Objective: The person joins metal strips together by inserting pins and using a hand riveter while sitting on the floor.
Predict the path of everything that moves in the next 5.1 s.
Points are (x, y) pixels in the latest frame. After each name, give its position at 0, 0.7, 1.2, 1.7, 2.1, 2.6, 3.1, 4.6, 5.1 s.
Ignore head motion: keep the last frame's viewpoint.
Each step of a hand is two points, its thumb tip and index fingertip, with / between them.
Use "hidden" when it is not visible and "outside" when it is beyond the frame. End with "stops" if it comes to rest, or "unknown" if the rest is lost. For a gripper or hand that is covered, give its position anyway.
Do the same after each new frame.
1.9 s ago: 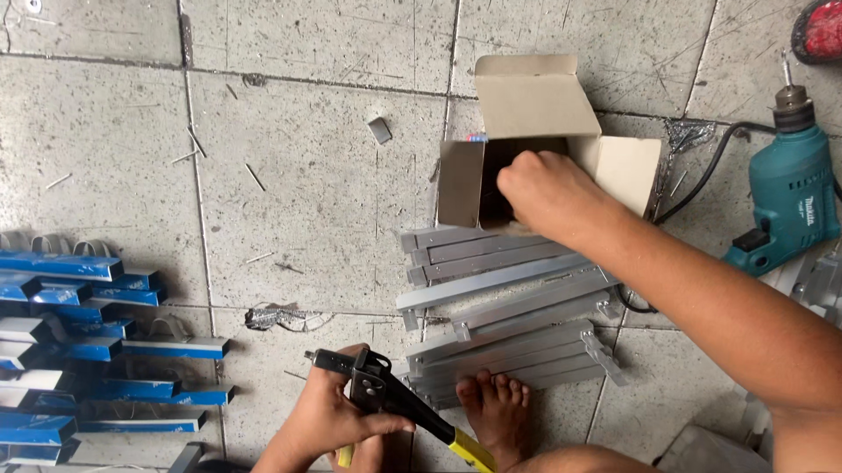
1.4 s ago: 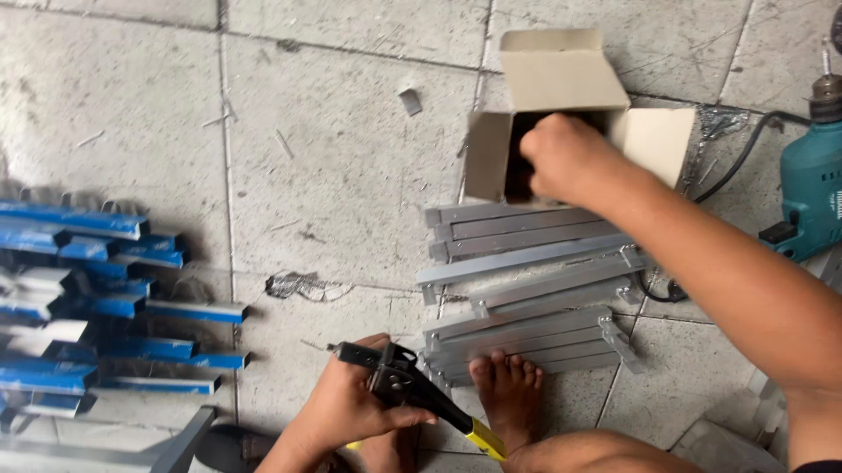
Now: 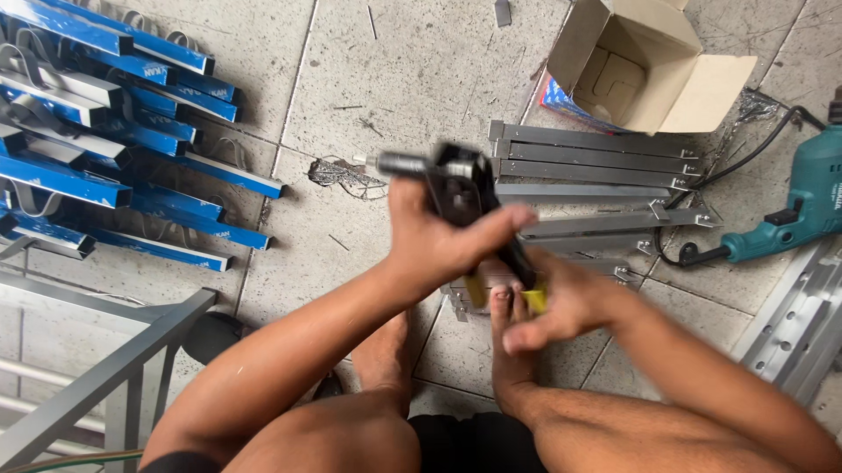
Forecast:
black hand riveter with yellow grips: (476, 221) (605, 236) (565, 229) (558, 220) (555, 221) (558, 226) (551, 225) (545, 215) (542, 216)
grey metal strip: (592, 173) (575, 176) (593, 168) (589, 169) (583, 168) (582, 165) (583, 167) (584, 171) (582, 175)
small silver rivet pin: (368, 160) (558, 160) (506, 166) hidden hidden hidden hidden hidden hidden
left hand: (537, 224)/(493, 217) (486, 184)/(486, 165) (490, 180)/(486, 178) (492, 177)/(486, 171) (489, 174)/(483, 170) (487, 167)/(483, 165) (487, 169)/(482, 166) (484, 170)/(483, 166) (487, 181)/(481, 172)
right hand: (506, 335)/(487, 268) (570, 291)/(564, 279) (543, 269)/(554, 296) (554, 257)/(562, 287) (569, 248)/(559, 286) (584, 246)/(555, 273) (575, 252)/(551, 268) (561, 230)/(553, 279) (555, 235)/(554, 286)

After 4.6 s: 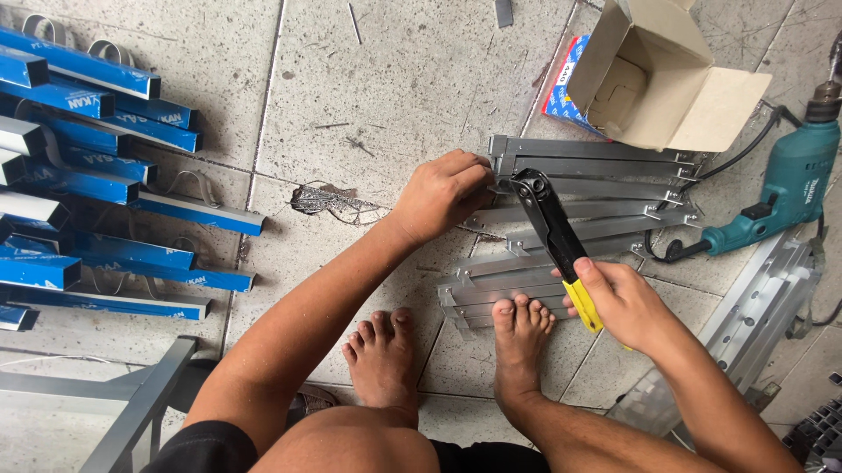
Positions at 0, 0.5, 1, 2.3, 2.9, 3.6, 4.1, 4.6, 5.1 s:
black hand riveter with yellow grips: (556, 236) (551, 236) (553, 244) (553, 254) (552, 266) (590, 298) (500, 290) (519, 299) (516, 299)
small silver rivet pin: hidden hidden hidden hidden hidden hidden hidden (686, 76) (559, 182)
left hand: (488, 189)/(488, 185) (501, 211)/(493, 200) (535, 177)/(555, 215) (521, 188)/(556, 222) (525, 207)/(556, 245) (609, 337)/(603, 297) (517, 318)/(484, 275) (527, 329)/(513, 287) (507, 318)/(491, 288)
right hand: (577, 256)/(565, 301) (567, 258)/(564, 306) (544, 301)/(569, 309) (544, 297)/(564, 299) (535, 326)/(558, 322) (650, 402)/(630, 368) (611, 100)/(611, 96) (676, 86)/(679, 87) (558, 183)/(558, 176)

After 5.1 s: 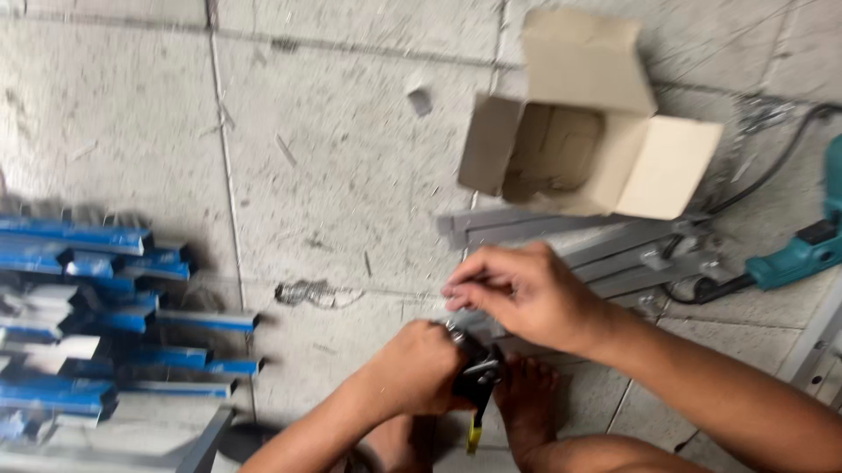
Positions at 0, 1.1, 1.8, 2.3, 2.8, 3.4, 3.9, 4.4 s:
black hand riveter with yellow grips: (479, 378) (476, 390) (577, 264) (572, 301) (541, 306) (526, 301) (529, 288) (515, 293)
grey metal strip: (533, 233) (533, 233) (533, 233) (536, 238) (551, 231) (546, 230) (552, 227) (551, 246)
small silver rivet pin: (451, 300) (427, 348) (505, 190) (501, 229) (473, 242) hidden hidden hidden
left hand: (470, 398)/(451, 368) (460, 409)/(456, 366) (440, 274)/(431, 253) (444, 268)/(450, 261) (445, 254)/(443, 265) (444, 245)/(444, 239) (448, 256)/(436, 238) (485, 252)/(520, 270)
right hand: (451, 300)/(449, 293) (420, 339)/(412, 334) (541, 354)/(540, 323) (556, 381)/(551, 358) (537, 369)/(545, 377) (547, 351)/(543, 371) (557, 323)/(558, 353) (534, 323)/(540, 360)

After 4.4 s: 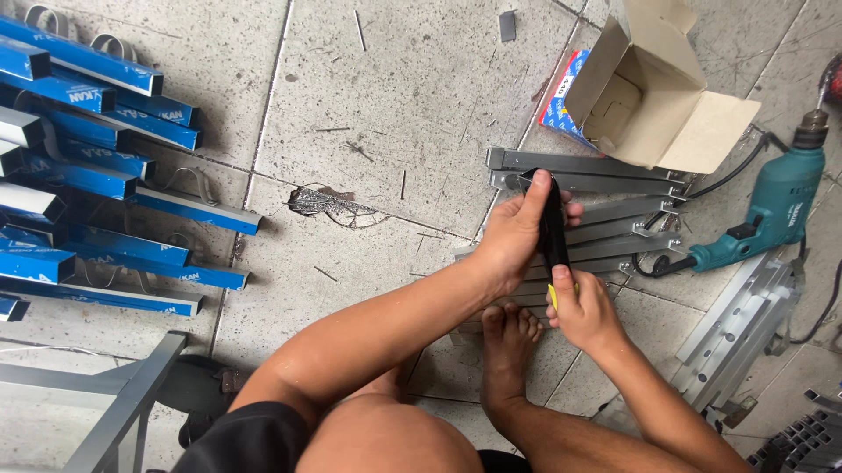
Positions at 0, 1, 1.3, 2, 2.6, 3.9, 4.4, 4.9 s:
black hand riveter with yellow grips: (553, 234) (559, 261) (558, 251) (558, 274) (514, 312) (492, 260) (510, 340) (502, 363)
small silver rivet pin: hidden hidden hidden hidden hidden (619, 112) (573, 287) (545, 339)
left hand: (563, 178)/(568, 210) (530, 189)/(560, 229) (539, 187)/(562, 224) (566, 230)/(566, 251) (519, 342)/(515, 289) (505, 288)/(484, 250) (497, 358)/(486, 325) (490, 367)/(483, 344)
right hand: (556, 268)/(548, 306) (567, 329)/(571, 320) (547, 307)/(569, 308) (547, 321)/(569, 333) (652, 167)/(626, 157) (627, 125)/(633, 119) (591, 295)/(602, 295) (561, 351)/(562, 344)

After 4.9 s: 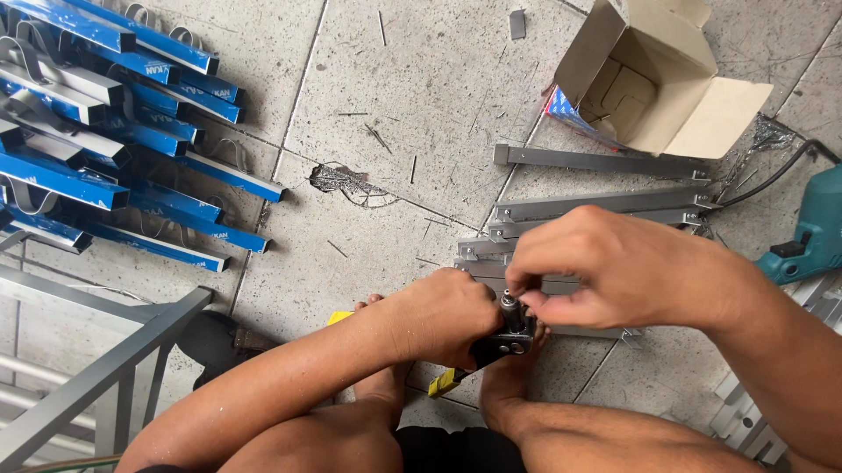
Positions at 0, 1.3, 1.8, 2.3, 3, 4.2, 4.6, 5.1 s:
black hand riveter with yellow grips: (489, 347) (521, 251) (610, 242) (580, 233) (561, 224) (562, 212) stops
grey metal strip: (600, 163) (600, 163) (585, 160) (600, 159) (592, 157) (593, 155) (586, 134) (585, 133)
small silver rivet pin: (509, 294) (431, 163) (558, 164) (519, 160) hidden hidden hidden hidden
left hand: (477, 349)/(473, 326) (546, 259)/(516, 241) (492, 179)/(494, 142) (491, 167)/(495, 161) (497, 165)/(493, 161) stops
right hand: (524, 307)/(525, 301) (551, 360)/(524, 265) (565, 292)/(563, 292) (552, 283)/(557, 281) (583, 247)/(564, 281) (572, 239)/(563, 283) stops

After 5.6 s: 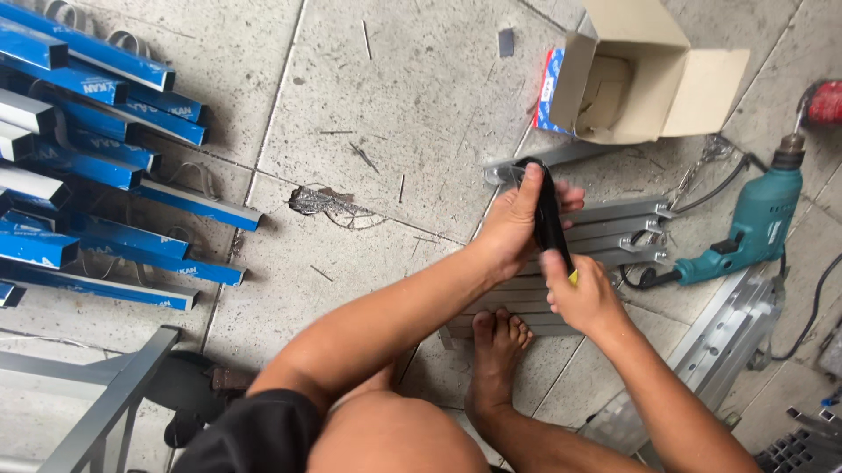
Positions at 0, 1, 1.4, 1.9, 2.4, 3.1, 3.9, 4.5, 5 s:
black hand riveter with yellow grips: (549, 221) (556, 245) (567, 255) (553, 255) outside (549, 417) stops
grey metal strip: (599, 227) (599, 227) (599, 227) (599, 227) (599, 227) (618, 263) (594, 251) (582, 225) (571, 214)
grey metal strip: (596, 212) (596, 212) (596, 212) (596, 212) (596, 212) (615, 244) (595, 233) (585, 212) (573, 202)
grey metal strip: (572, 154) (572, 154) (572, 154) (572, 154) (600, 163) (603, 221) (587, 211) (579, 195) (569, 186)
bunch of grey metal strips: (533, 289) (533, 289) (533, 289) (533, 289) (533, 289) (575, 314) (542, 294) (527, 266) (522, 257)
left hand: (536, 161)/(566, 188) (531, 169)/(560, 207) (533, 176)/(560, 213) (552, 199)/(570, 232) (574, 220)/(575, 202) (554, 326)/(612, 231) (524, 307)/(597, 232) (498, 279)/(586, 216) (434, 324)/(437, 310)
right hand: (547, 256)/(551, 290) (546, 308)/(561, 303) (579, 323)/(566, 300) (539, 309)/(563, 317) (506, 379)/(504, 354) (511, 393)/(512, 374) (556, 324)/(565, 308) (508, 307)/(531, 310) (536, 314)/(548, 311)

